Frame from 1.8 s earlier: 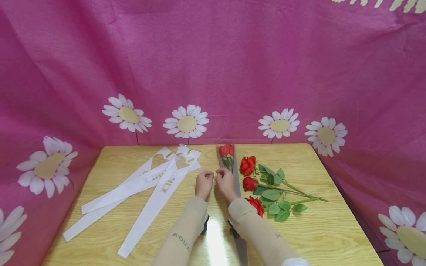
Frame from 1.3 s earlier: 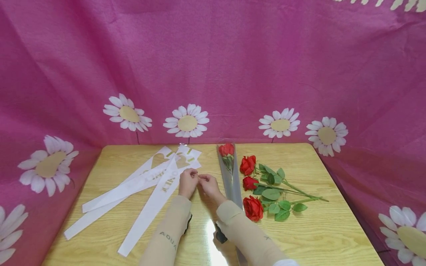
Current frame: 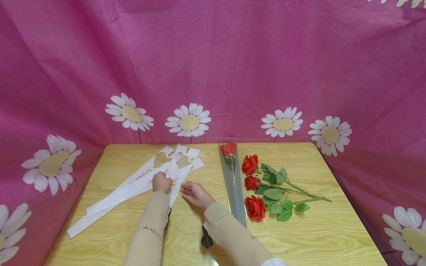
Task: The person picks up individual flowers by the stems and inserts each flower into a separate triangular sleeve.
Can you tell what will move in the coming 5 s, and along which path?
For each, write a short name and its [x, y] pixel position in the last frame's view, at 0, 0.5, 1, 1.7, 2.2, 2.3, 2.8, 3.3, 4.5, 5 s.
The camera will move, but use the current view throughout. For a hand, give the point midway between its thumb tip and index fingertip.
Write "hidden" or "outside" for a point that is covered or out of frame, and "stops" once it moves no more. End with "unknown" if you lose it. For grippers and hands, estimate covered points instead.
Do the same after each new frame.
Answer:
white triangular sleeve with heart window: [171, 185] [174, 189] [177, 190] [183, 192] [188, 194] [190, 194] [199, 193] [187, 196] [185, 196] [182, 197]
left hand: [173, 178] [183, 174] [188, 174] [185, 183] [191, 185] [193, 186] [203, 181] [225, 173] [219, 177] [218, 177]
right hand: [189, 181] [190, 182] [201, 173] [222, 163] [233, 169] [234, 171] [238, 175] [235, 180] [229, 181] [233, 182]

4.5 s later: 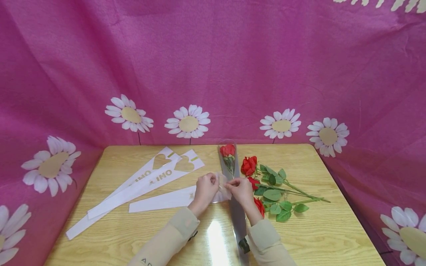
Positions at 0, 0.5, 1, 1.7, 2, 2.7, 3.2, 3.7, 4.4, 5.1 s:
red rose with leafy stem: [276, 207] [276, 207] [276, 207] [276, 207] [276, 207] [268, 205] [269, 207] [270, 207] [268, 199] [269, 178]
right hand: [228, 182] [233, 183] [230, 184] [264, 184] [267, 193] [265, 200] [268, 203] [268, 205] [269, 198] [267, 174]

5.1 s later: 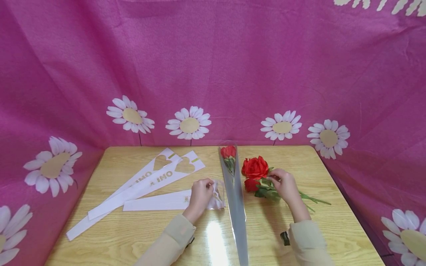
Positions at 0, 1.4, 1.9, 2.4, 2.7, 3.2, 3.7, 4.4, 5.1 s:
red rose with leafy stem: [272, 180] hidden hidden [292, 166] [285, 162] [269, 162] [256, 167] [255, 170] [249, 174]
left hand: [215, 183] [215, 182] [216, 182] [218, 182] [220, 182] [221, 183] [224, 182] [228, 179] [231, 176]

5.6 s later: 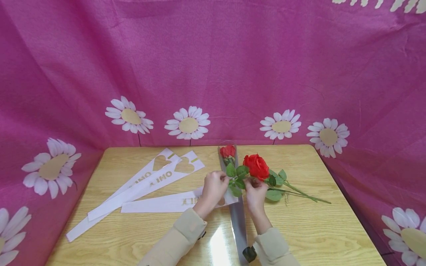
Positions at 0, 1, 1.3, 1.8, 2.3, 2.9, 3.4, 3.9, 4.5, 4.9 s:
white triangular sleeve with heart window: [186, 201] [186, 199] [186, 194] [188, 186] [191, 185] [197, 186] [211, 185] [212, 185] [211, 189] [211, 189]
red rose with leafy stem: [242, 175] [236, 177] [235, 178] [234, 179] [236, 176] [235, 166] [232, 163] stops
left hand: [229, 175] [227, 169] [228, 170] [229, 171] [230, 168] [227, 159] [223, 154] stops
right hand: [246, 177] [239, 179] [238, 177] [238, 181] [244, 175] [249, 162] [248, 153] [248, 153] [247, 149] [249, 154]

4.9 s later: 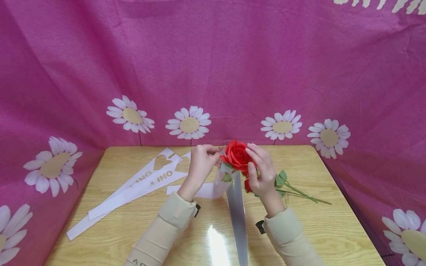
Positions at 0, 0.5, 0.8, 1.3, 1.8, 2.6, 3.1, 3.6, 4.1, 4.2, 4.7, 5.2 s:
white triangular sleeve with heart window: [212, 188] [209, 188] [206, 187] [199, 184] [189, 184] [188, 184] [188, 184] [190, 183] [193, 183] [193, 183] [201, 185] [200, 188]
red rose with leafy stem: [231, 165] [230, 165] [227, 168] [223, 169] [222, 171] [222, 173] [222, 174] [225, 175] [226, 176] [226, 176] [218, 178] [220, 175]
left hand: [222, 152] [224, 151] [225, 151] [226, 150] [227, 151] [228, 154] [229, 155] [232, 156] [236, 156] [237, 156] [223, 160] [209, 171]
right hand: [250, 154] [239, 161] [237, 162] [234, 164] [231, 166] [231, 169] [242, 171] [228, 179] [226, 182] [226, 182] [227, 184] [231, 181]

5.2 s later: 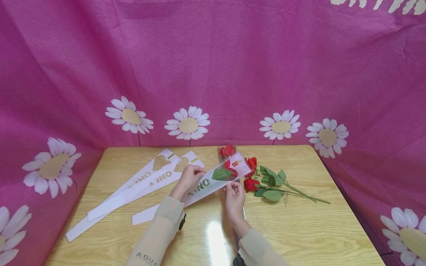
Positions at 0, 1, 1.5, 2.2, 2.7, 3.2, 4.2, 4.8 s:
white triangular sleeve with heart window: [200, 188] [213, 192] [217, 194] [216, 194] [216, 195] [214, 195] [216, 189] [216, 189]
red rose with leafy stem: [220, 175] [216, 161] [214, 161] stops
left hand: [208, 171] [210, 171] [212, 173] [210, 175] [210, 177] [198, 174] [164, 174] [166, 174]
right hand: [231, 181] [221, 168] [218, 166] [216, 169] [215, 169] [210, 168] unknown

